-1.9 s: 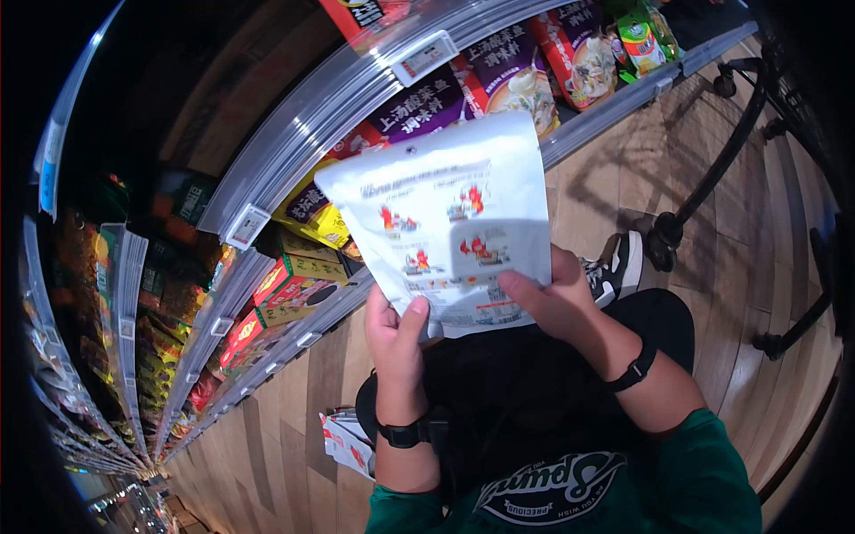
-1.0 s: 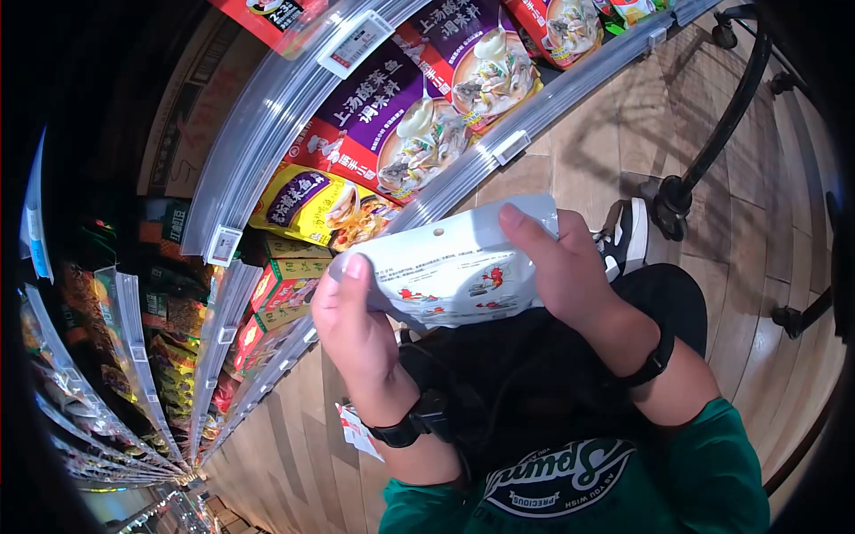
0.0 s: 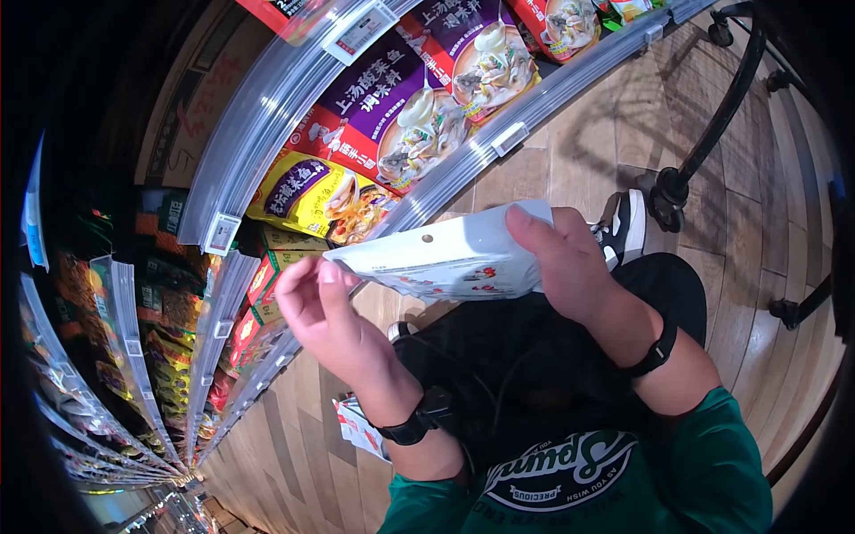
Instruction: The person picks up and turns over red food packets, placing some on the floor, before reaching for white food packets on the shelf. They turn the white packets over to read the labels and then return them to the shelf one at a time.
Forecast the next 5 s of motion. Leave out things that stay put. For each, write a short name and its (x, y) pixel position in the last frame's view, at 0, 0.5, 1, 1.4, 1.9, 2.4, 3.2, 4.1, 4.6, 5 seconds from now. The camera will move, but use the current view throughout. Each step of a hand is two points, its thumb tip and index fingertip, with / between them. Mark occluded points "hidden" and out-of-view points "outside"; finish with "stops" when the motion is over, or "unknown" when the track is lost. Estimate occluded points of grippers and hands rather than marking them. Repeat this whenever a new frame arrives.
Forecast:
white shrimp sauce packet: (448, 258) (454, 244) (458, 237) (464, 230) (471, 213) (414, 215) (404, 182) (319, 247) (254, 296) (282, 276)
left hand: (312, 267)/(314, 261) (443, 310)/(428, 257) (457, 304)/(438, 247) (468, 298)/(450, 233) (496, 290)/(471, 220) (366, 248)/(370, 213) (352, 238)/(364, 208) (335, 304)/(374, 249) (273, 308)/(315, 245) (311, 333)/(349, 283)
right hand: (509, 210)/(471, 236) (524, 191)/(477, 215) (523, 187)/(476, 211) (527, 177)/(483, 203) (531, 170)/(488, 192) (467, 294)/(432, 208) (515, 178)/(485, 176) (415, 359)/(353, 333) (314, 374)/(273, 337) (355, 360)/(364, 358)

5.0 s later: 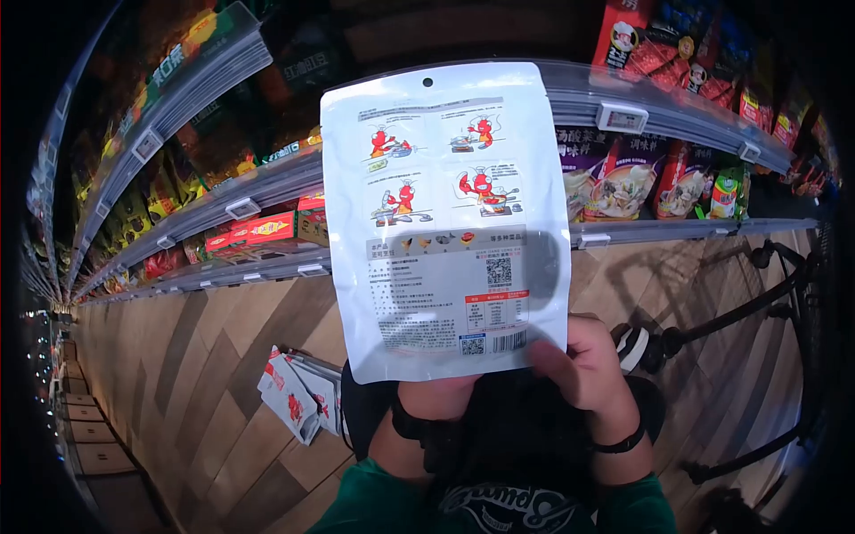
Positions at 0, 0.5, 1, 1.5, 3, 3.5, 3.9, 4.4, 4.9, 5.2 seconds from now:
white shrimp sauce packet: (448, 224) (447, 227) (455, 227) (467, 227) (457, 229) (460, 230) (457, 227) stops
left hand: (421, 292)/(463, 269) (437, 313)/(468, 289) (447, 315)/(472, 292) (451, 317)/(472, 294) (506, 345)/(502, 311) (502, 337)/(504, 309) (495, 328)/(500, 304) (483, 316)/(491, 294) (467, 307)/(483, 289) (457, 301)/(481, 286)
right hand: (531, 347)/(520, 348) (531, 351)/(521, 369) (527, 355)/(510, 360) (538, 345)/(527, 367) (497, 434)/(475, 375) (497, 434)/(471, 374) (522, 430)/(502, 356) (529, 425)/(512, 365) (534, 428)/(516, 366) (536, 427)/(521, 352)

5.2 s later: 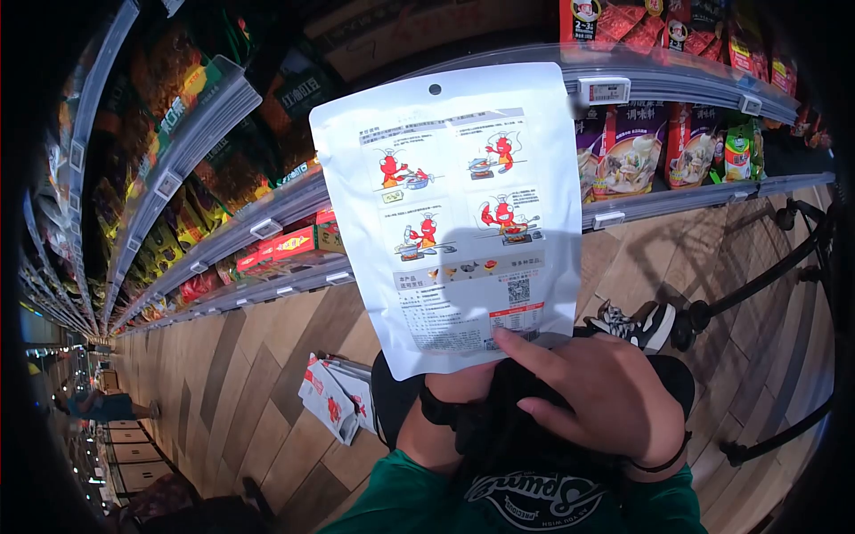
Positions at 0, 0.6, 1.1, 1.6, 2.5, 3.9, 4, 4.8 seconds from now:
white shrimp sauce packet: (454, 224) (459, 221) (461, 224) (461, 226) (458, 231) (574, 315) (573, 299) (458, 311)
left hand: (464, 292)/(490, 275) (465, 268)/(512, 247) (470, 280)/(507, 261) (474, 280)/(507, 264) (472, 282)/(496, 262) (380, 333)/(391, 319) (319, 339)/(323, 328) (348, 391)/(335, 386)
right hand: (536, 408)/(511, 333) (546, 393)/(526, 305) (556, 386)/(541, 297) (553, 377)/(540, 286) (552, 374)/(535, 294) (600, 309)/(595, 293) (604, 294)/(596, 281) (476, 292)/(459, 290)

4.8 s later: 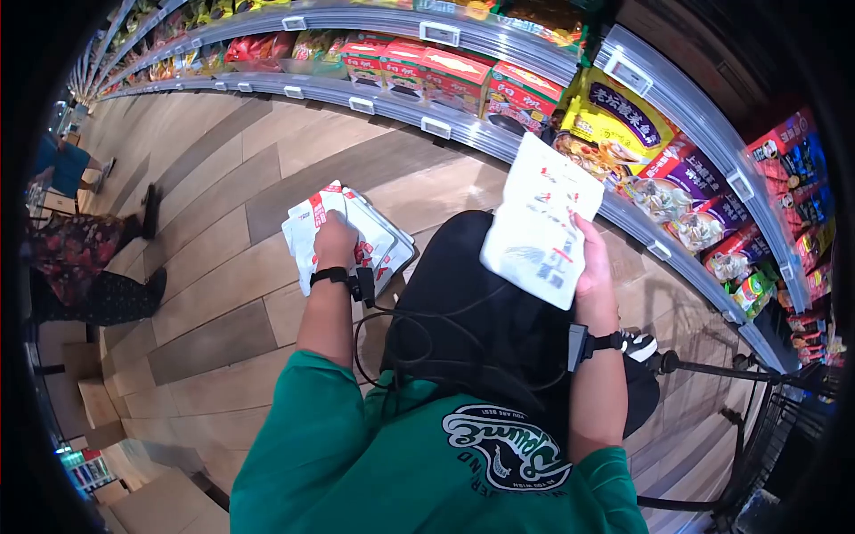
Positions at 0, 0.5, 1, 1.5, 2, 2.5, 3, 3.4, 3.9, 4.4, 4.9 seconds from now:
white shrimp sauce packet: (542, 220) (466, 189) (485, 249) (710, 299) (684, 294) hidden hidden hidden hidden hidden hidden
white shrimp sauce packet: (313, 234) (299, 231) (327, 139) (651, 218) (610, 212) (600, 289) (541, 309) (529, 327) stops
white shrimp sauce packet: hidden (344, 238) (344, 238) (344, 238) (344, 238) (344, 238) (344, 238) (305, 228) (303, 234) (274, 194) (657, 246)
left hand: (350, 231)/(336, 219) (286, 216)/(282, 221) (224, 208)/(232, 199) (633, 240)/(622, 224) (604, 218)/(595, 210) (577, 267)/(571, 245) (530, 258)/(515, 254) (326, 245)/(297, 238) (328, 272)/(312, 245) (257, 211)/(251, 219) (600, 258)/(594, 226)
right hand: (575, 216)/(552, 205) (499, 172)/(480, 166) (501, 235)/(485, 216) (726, 323)/(723, 298) (694, 311)/(690, 286) (664, 281)/(645, 264) (589, 298)/(597, 283) (565, 252)/(567, 229) (540, 283)/(539, 261) (569, 273)/(561, 262) (689, 284)/(665, 259)

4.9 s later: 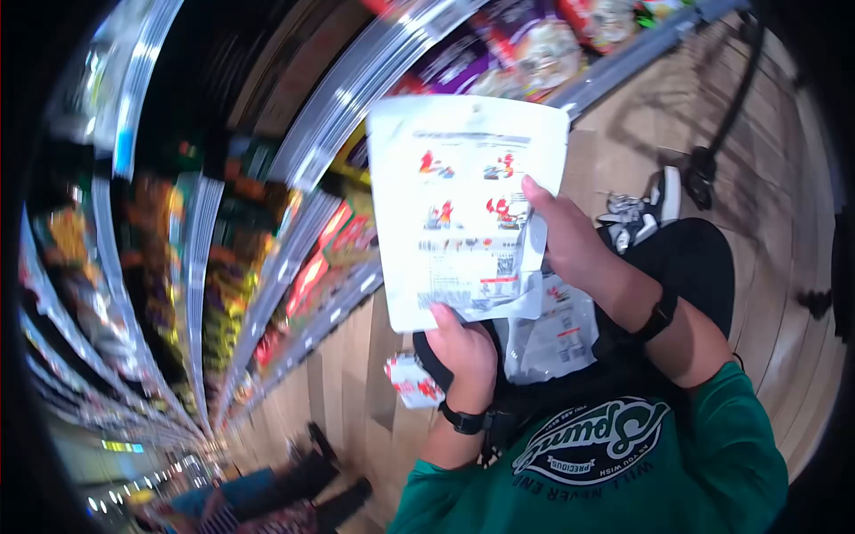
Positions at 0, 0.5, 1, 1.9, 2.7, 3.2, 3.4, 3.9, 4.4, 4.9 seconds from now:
white shrimp sauce packet: (464, 211) (479, 196) (498, 272) (541, 310) (545, 300) stops
white shrimp sauce packet: (414, 380) (414, 380) (414, 380) (414, 380) (403, 385) (360, 402) (315, 380) (487, 235) (489, 243) (493, 260)
left hand: (432, 303)/(426, 271) (471, 297)/(451, 269) (469, 330)/(461, 332) (479, 339)/(468, 343) (439, 383)/(415, 379) (356, 417)/(357, 411) (314, 415)/(309, 398) (463, 315)/(463, 286) (489, 337)/(467, 306) (519, 350)/(495, 318)
right hand: (526, 177)/(490, 196) (561, 153)/(521, 173) (533, 211)/(530, 203) (508, 239)/(521, 248) (520, 215)/(520, 221) (525, 222)/(530, 219) (523, 203)/(522, 184) (532, 196)/(512, 188) (534, 199)/(511, 192) (537, 194)/(523, 190)

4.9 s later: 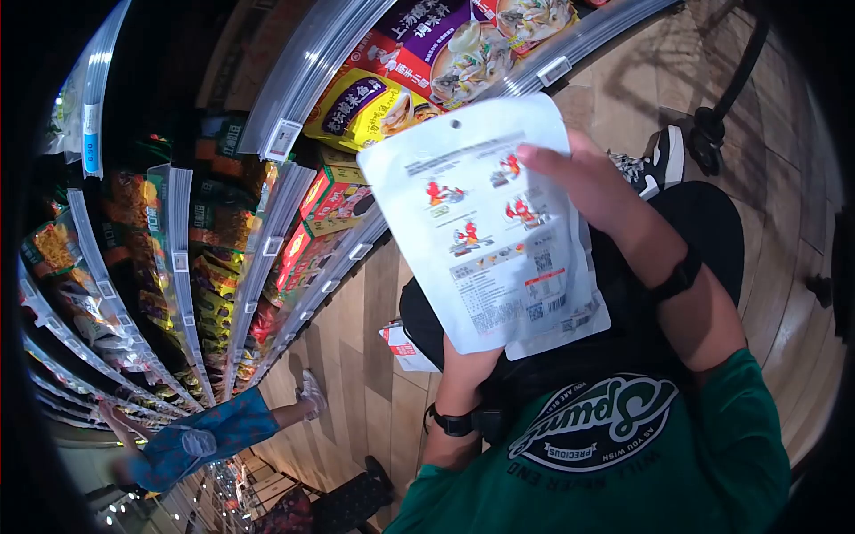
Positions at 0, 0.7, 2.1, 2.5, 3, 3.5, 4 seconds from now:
white shrimp sauce packet: (474, 224) (545, 283) stops
white shrimp sauce packet: (406, 347) (406, 347) (405, 348) (405, 344) (327, 353) (362, 294) (474, 232)
left hand: (510, 322)/(484, 286) (511, 342)/(488, 343) (433, 321)/(403, 337) (430, 330)/(428, 333) (338, 362)/(342, 360) (349, 369)/(342, 327) (490, 300)/(452, 261)
right hand: (522, 148)/(507, 145) (513, 219)/(525, 202) (512, 193)/(523, 194) (513, 191)/(523, 195) (514, 195)/(518, 194) (486, 239)/(469, 220) (505, 219)/(492, 202)

